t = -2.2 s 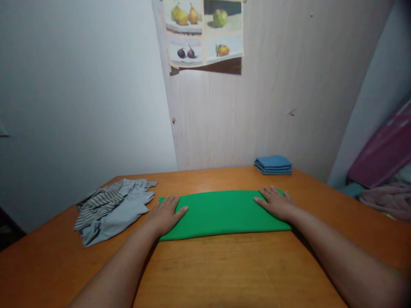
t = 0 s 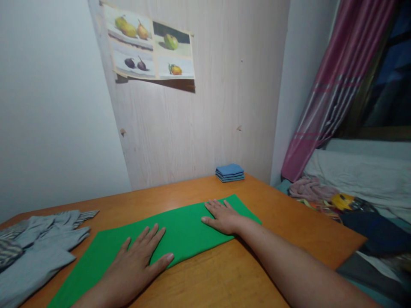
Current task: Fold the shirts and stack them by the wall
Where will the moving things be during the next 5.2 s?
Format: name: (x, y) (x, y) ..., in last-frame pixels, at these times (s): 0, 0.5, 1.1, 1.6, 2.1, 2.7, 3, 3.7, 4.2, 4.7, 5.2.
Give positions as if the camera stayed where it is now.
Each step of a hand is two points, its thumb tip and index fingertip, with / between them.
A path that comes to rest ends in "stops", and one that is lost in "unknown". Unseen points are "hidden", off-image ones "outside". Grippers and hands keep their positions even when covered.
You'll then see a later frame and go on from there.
green shirt: (175, 235) (175, 235) (178, 237) (175, 229) (176, 260) (184, 262) (185, 252) (188, 250) (188, 247) (190, 249) (191, 247)
left hand: (169, 258)/(165, 230) (150, 244)/(146, 229) (131, 236)/(138, 226) (129, 222)/(128, 220) (95, 303)/(104, 304) outside unknown
right hand: (202, 221)/(204, 205) (215, 210)/(215, 201) (223, 210)/(217, 206) (223, 196)/(220, 194) (247, 231)/(242, 230) (276, 233)/(271, 234) (269, 230)/(265, 230) (239, 259)/(232, 249) (242, 245)/(234, 243) (243, 254)/(240, 258) (209, 218)/(212, 231)

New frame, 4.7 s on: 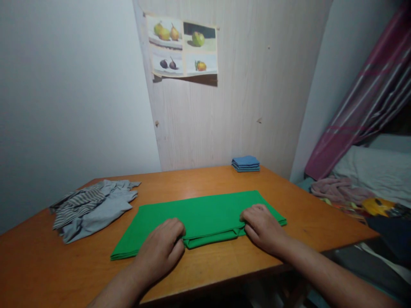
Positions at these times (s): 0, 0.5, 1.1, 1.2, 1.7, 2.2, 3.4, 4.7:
left hand: (181, 239)/(182, 242) (198, 202)/(197, 206) (210, 222)/(205, 208) (210, 222)/(205, 207) (210, 222)/(204, 206) (211, 221)/(206, 207) (197, 226)/(194, 213) (209, 219)/(201, 202)
right hand: (248, 223)/(245, 225) (223, 192)/(224, 204) (211, 219)/(210, 206) (212, 216)/(211, 206) (229, 218)/(229, 208) (239, 217)/(239, 218) (197, 218)/(203, 202) (233, 201)/(244, 193)

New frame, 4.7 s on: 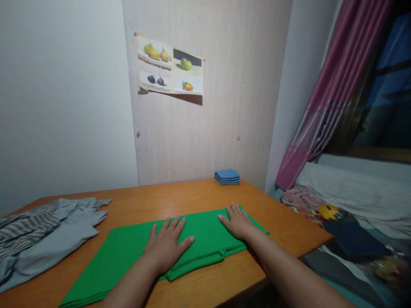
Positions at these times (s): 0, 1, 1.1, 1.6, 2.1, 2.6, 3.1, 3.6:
left hand: (194, 238)/(185, 220) (168, 233)/(156, 225) (159, 237)/(146, 228) (152, 241)/(130, 233) (151, 242)/(123, 234) (139, 239)/(123, 235) (102, 253)/(91, 265) (106, 261)/(96, 264)

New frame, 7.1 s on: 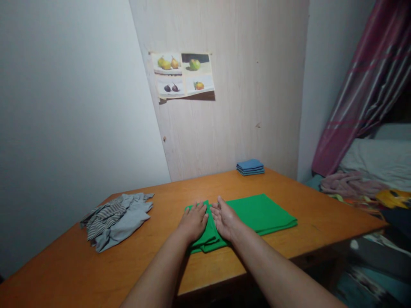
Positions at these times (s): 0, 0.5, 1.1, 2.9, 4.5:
left hand: (209, 217)/(209, 207) (214, 219)/(211, 209) (216, 222)/(211, 210) (196, 200)/(190, 210) (216, 211)/(212, 206)
right hand: (219, 198)/(210, 202) (215, 216)/(212, 221) (217, 240)/(215, 246) (201, 220)/(204, 210) unknown

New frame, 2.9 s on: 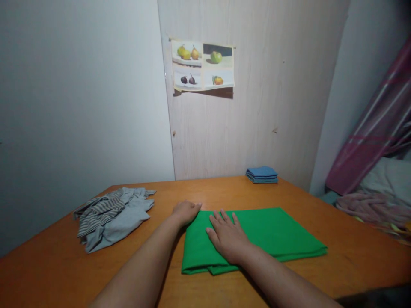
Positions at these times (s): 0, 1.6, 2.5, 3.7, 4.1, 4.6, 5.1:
green shirt: (247, 235) (247, 235) (247, 235) hidden (238, 236) (230, 240) (226, 238)
left hand: (201, 204)/(194, 214) (226, 221)/(219, 213) (230, 232)/(217, 213) stops

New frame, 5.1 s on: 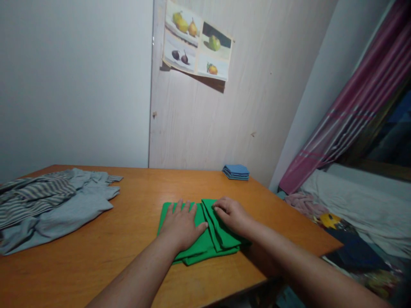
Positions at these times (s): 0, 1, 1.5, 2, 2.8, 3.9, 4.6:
green shirt: (204, 229) (205, 229) (205, 229) (205, 229) (211, 225) (187, 225) (187, 230)
right hand: (215, 209)/(212, 209) (205, 213)/(204, 203) (213, 217)/(210, 208) (229, 213)/(229, 207) (237, 214)/(239, 216) (201, 260)/(184, 238) (200, 276)/(182, 255)

